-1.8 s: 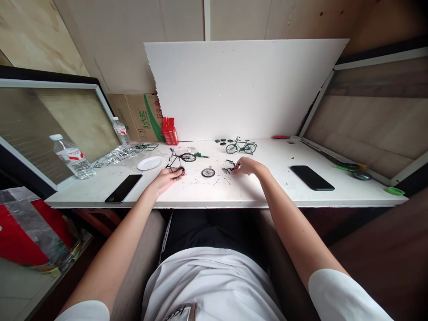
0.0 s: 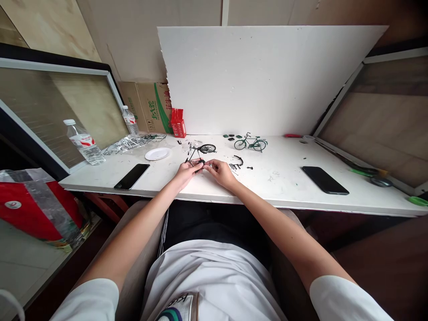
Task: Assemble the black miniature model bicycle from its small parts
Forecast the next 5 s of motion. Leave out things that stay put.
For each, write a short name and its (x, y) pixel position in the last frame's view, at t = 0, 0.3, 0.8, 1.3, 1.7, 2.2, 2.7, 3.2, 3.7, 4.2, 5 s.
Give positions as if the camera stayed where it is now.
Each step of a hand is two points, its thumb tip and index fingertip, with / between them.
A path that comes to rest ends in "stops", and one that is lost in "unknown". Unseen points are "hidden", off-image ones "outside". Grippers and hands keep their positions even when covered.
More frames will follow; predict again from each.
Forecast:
right hand: (204, 166)/(205, 167) (204, 166)/(205, 168) (203, 166)/(205, 168) (203, 167)/(205, 170) (234, 168)/(233, 168) (237, 172)/(235, 171) (236, 171)/(235, 171) (236, 171)/(236, 170) (235, 171)/(236, 170) (238, 160)/(242, 163) (234, 167)/(237, 169)

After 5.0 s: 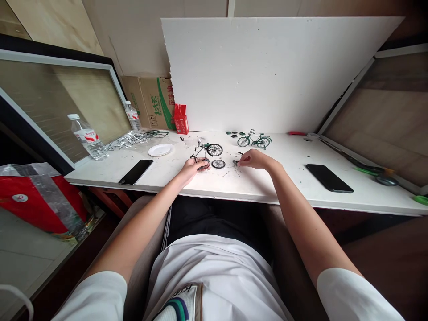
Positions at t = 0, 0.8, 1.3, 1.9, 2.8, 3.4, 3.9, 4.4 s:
right hand: (238, 164)/(241, 166) (238, 168)/(242, 168) (240, 170)/(239, 169) (241, 168)/(240, 169) (242, 171)/(240, 170) (230, 166)/(231, 167) (211, 164)/(211, 165) (210, 164)/(210, 166)

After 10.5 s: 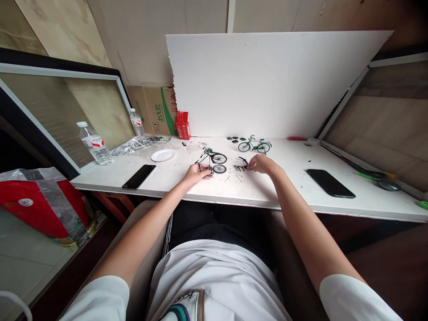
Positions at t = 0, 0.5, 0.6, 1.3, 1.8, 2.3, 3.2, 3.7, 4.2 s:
black miniature bicycle frame: (210, 160) (200, 156) stops
small screwdriver: (247, 168) (241, 148) (232, 151) (212, 165) stops
left hand: (213, 170)/(210, 167) (206, 165)/(203, 163) (206, 166)/(204, 163) stops
right hand: (247, 170)/(249, 169) (237, 149)/(237, 147) (229, 151)/(227, 150) (214, 166)/(212, 167) stops

